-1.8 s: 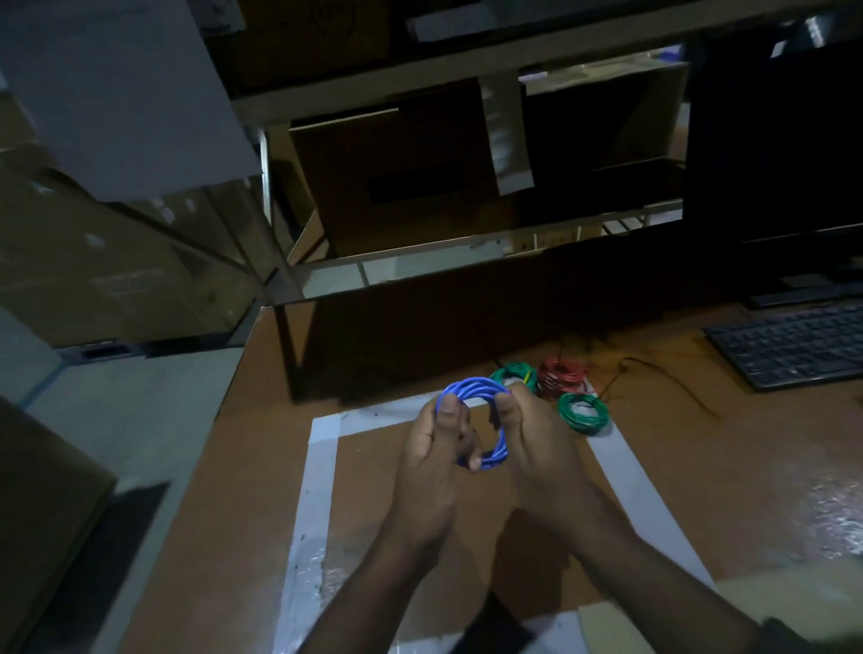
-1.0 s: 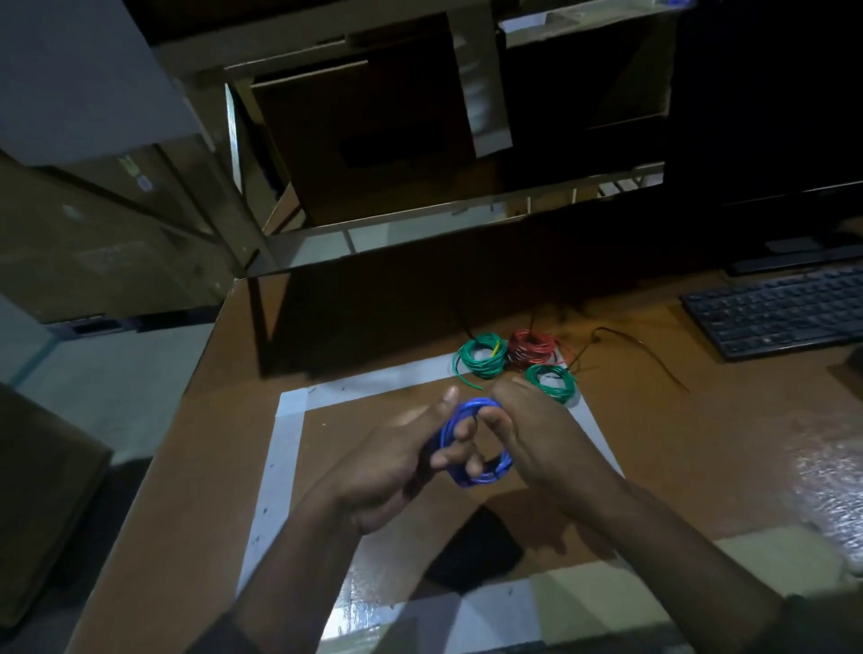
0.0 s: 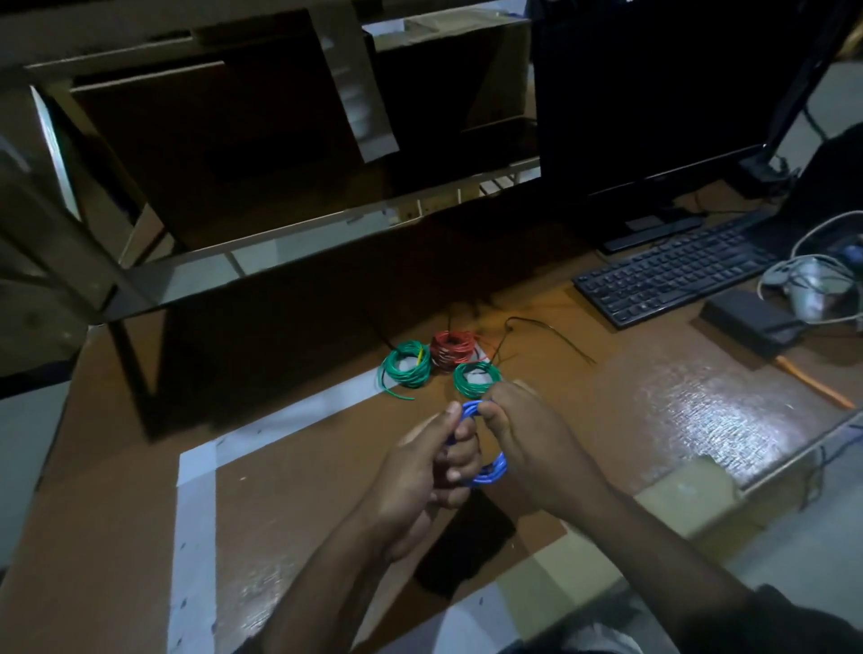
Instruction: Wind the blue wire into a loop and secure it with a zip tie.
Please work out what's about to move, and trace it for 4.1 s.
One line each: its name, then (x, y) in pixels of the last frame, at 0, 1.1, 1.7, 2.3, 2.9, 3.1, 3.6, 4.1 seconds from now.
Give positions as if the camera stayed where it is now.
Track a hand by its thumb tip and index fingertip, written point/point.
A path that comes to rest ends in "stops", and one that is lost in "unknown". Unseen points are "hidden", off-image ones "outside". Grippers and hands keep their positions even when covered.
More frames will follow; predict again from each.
blue wire coil: (477, 442) (477, 401) (392, 400) (317, 408) (363, 397) (362, 394) (371, 408) (401, 405)
black zip tie: (549, 328) (517, 321) (486, 355) (417, 411) (367, 394) (360, 395) (350, 377) (385, 361)
left hand: (460, 401)/(460, 433) (441, 378)/(462, 411) (351, 381)/(376, 418) (277, 392)/(300, 430) (324, 385)/(355, 403) (324, 383)/(345, 367) (357, 370)/(368, 356) (380, 369)/(410, 369)
right hand: (483, 393)/(489, 419) (526, 318)/(510, 310) (494, 355)/(494, 354) (454, 414)/(477, 408) (379, 393)/(393, 389) (375, 394)/(389, 391) (372, 361)/(371, 360) (391, 335)/(386, 326)

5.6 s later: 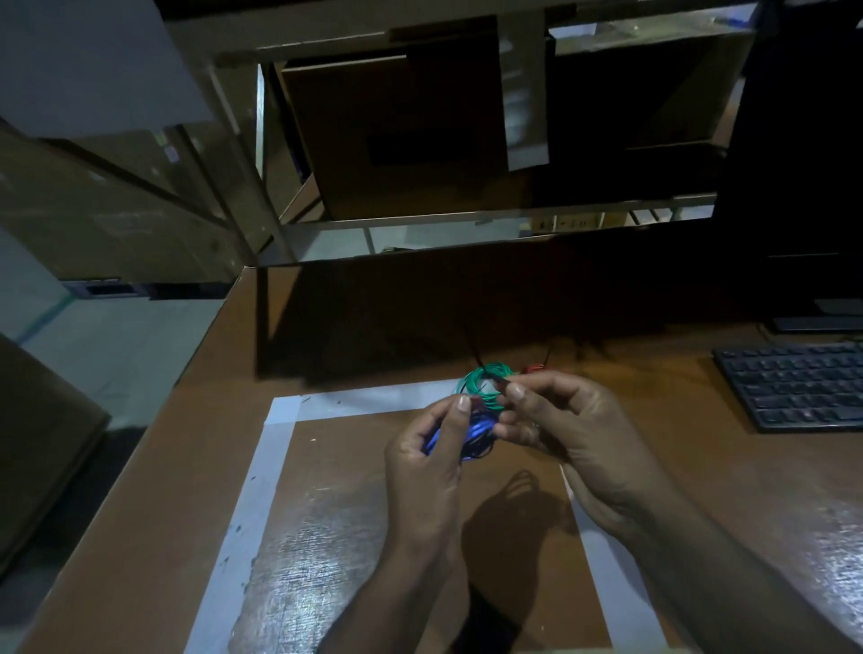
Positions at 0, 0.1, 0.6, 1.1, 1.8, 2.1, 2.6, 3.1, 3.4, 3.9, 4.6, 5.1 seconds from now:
blue wire coil: (462, 434) (468, 433) (472, 434) (472, 435) (475, 436) (472, 436) (473, 437) (473, 446) (476, 447) (460, 443) (457, 450) (471, 474)
black zip tie: (491, 415) (496, 417) (498, 416) (497, 420) (502, 419) (499, 418) (495, 418) (498, 448) (502, 451) (492, 420) (494, 429) (509, 444)
left hand: (458, 399)/(475, 394) (460, 401)/(476, 395) (466, 403)/(480, 397) (469, 404)/(483, 399) (474, 406)/(482, 401) (473, 404)/(483, 397) (476, 405)/(486, 401) (471, 408)/(490, 409) (473, 411)/(491, 406) (451, 404)/(470, 409) (448, 406)/(465, 419) (475, 426)/(484, 445)
right hand: (514, 389)/(500, 383) (514, 392)/(501, 386) (514, 403)/(504, 396) (522, 400)/(503, 383) (518, 403)/(506, 393) (514, 405)/(501, 393) (508, 410)/(497, 399) (489, 417)/(493, 422) (493, 403)/(493, 393) (507, 385)/(504, 385) (542, 366)/(542, 374) (557, 357)/(557, 363)

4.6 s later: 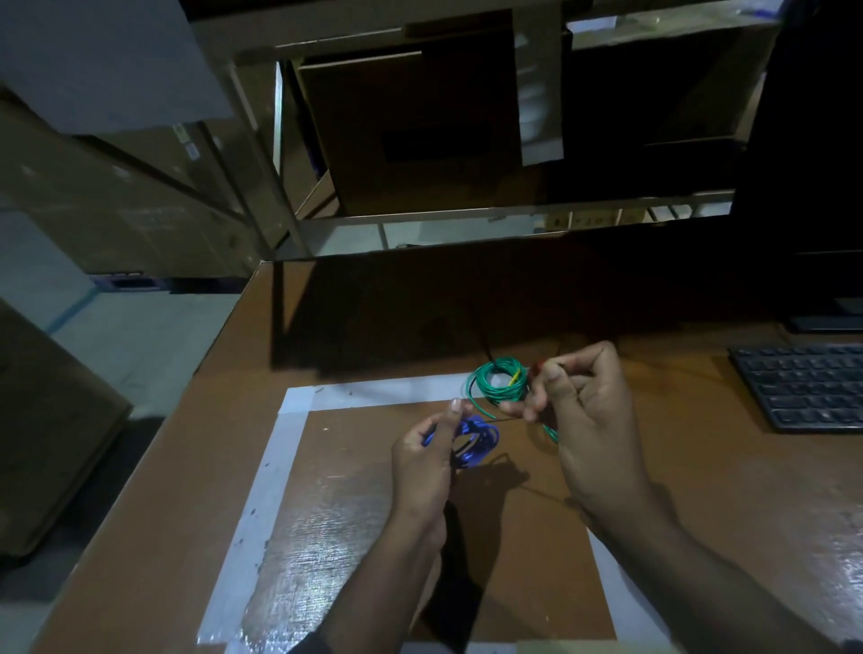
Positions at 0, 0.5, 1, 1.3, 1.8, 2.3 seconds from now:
blue wire coil: (465, 441) (479, 464) (475, 459) (483, 446) (460, 425) (439, 399)
black zip tie: (502, 419) (516, 435) (482, 408) (468, 400) (449, 400) (428, 383)
left hand: (457, 397)/(474, 411) (483, 418)/(493, 437) (483, 424)/(479, 427) (471, 409)/(476, 415) (448, 419)/(453, 412) (432, 404)/(421, 389)
right hand: (551, 358)/(551, 365) (566, 349)/(566, 355) (556, 354)/(550, 353) (491, 440)/(493, 421) (476, 414)/(479, 408) (448, 419)/(450, 396)

